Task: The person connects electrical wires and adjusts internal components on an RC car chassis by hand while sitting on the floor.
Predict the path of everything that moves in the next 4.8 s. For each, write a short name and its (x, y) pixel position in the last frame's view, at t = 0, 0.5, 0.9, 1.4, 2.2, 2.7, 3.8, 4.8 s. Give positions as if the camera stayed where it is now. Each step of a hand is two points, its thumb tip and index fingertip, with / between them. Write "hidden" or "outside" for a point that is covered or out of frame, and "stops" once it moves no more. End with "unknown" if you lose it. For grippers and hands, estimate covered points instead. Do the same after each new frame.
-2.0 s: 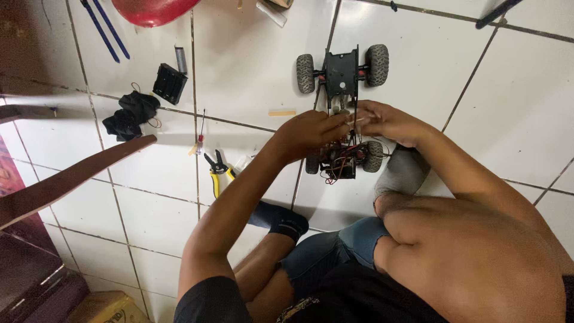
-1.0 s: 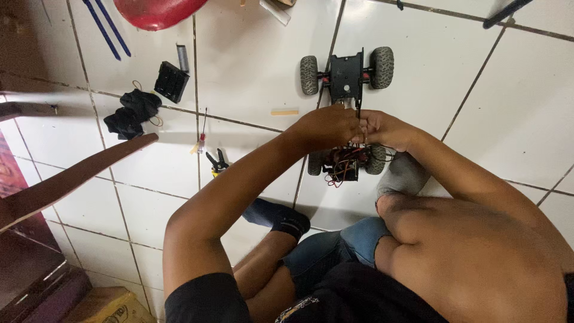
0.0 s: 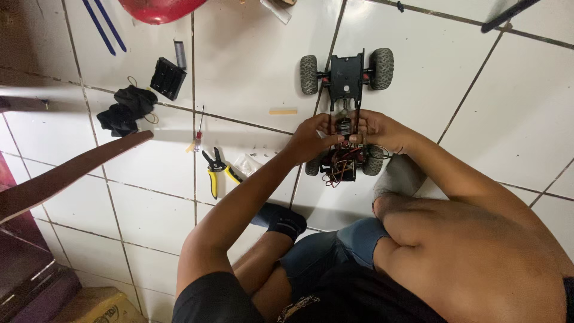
left hand: (342, 139)/(335, 130) (341, 138)/(335, 130) (341, 135)/(336, 128) (345, 129)/(337, 126) (341, 121)/(338, 126) (335, 114)/(334, 128) (343, 127)/(343, 127) (345, 132)/(343, 124)
right hand: (350, 140)/(339, 120) (350, 139)/(340, 119) (350, 138)/(340, 118) (353, 136)/(342, 119) (354, 128)/(344, 121) (346, 132)/(337, 120) (344, 130)/(343, 117) (350, 119)/(346, 124)

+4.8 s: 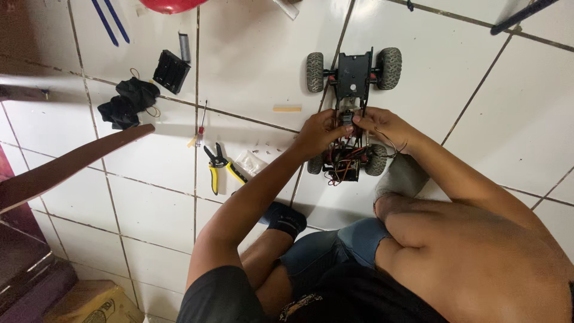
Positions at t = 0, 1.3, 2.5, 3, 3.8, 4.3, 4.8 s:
right hand: (355, 117)/(350, 121) (360, 116)/(353, 127) (354, 128)/(349, 122) stops

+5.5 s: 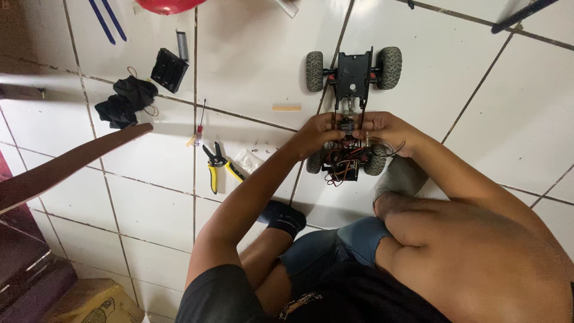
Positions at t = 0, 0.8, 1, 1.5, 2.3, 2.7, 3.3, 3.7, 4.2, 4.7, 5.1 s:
small electric motor with gearbox: (347, 124) (349, 120) (348, 120) (347, 120) (344, 116) (344, 117) stops
right hand: (358, 134)/(349, 123) (358, 127)/(349, 124) (359, 129)/(352, 120) (359, 129)/(354, 121) (357, 127)/(352, 116) (355, 127)/(352, 117) (350, 129)/(345, 119) (354, 126)/(347, 115) stops

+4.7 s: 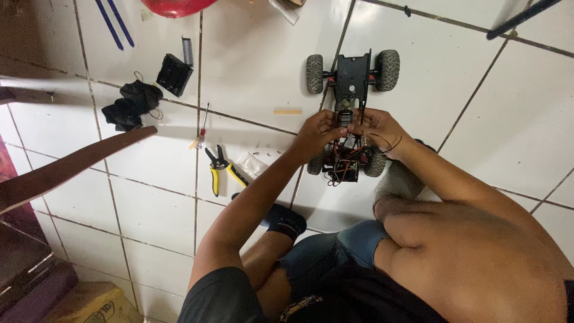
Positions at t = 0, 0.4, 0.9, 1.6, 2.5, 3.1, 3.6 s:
black RC car chassis with wheels: (351, 108) (349, 108) (345, 115) (316, 136) outside stops
small electric motor with gearbox: (345, 117) (346, 117) (347, 119) (305, 154) (252, 135) (258, 128) (252, 111)
left hand: (345, 131)/(342, 123) (343, 129)/(342, 123) (357, 134)/(337, 132) (302, 170)/(294, 156) (260, 141)/(251, 137) (262, 135)/(256, 133) (259, 121)/(248, 117)
right hand: (350, 127)/(349, 121) (353, 126)/(349, 124) (359, 125)/(349, 122) (354, 116)/(340, 125) (458, 188)/(448, 186) (401, 204)/(419, 186) (292, 237)/(290, 217)

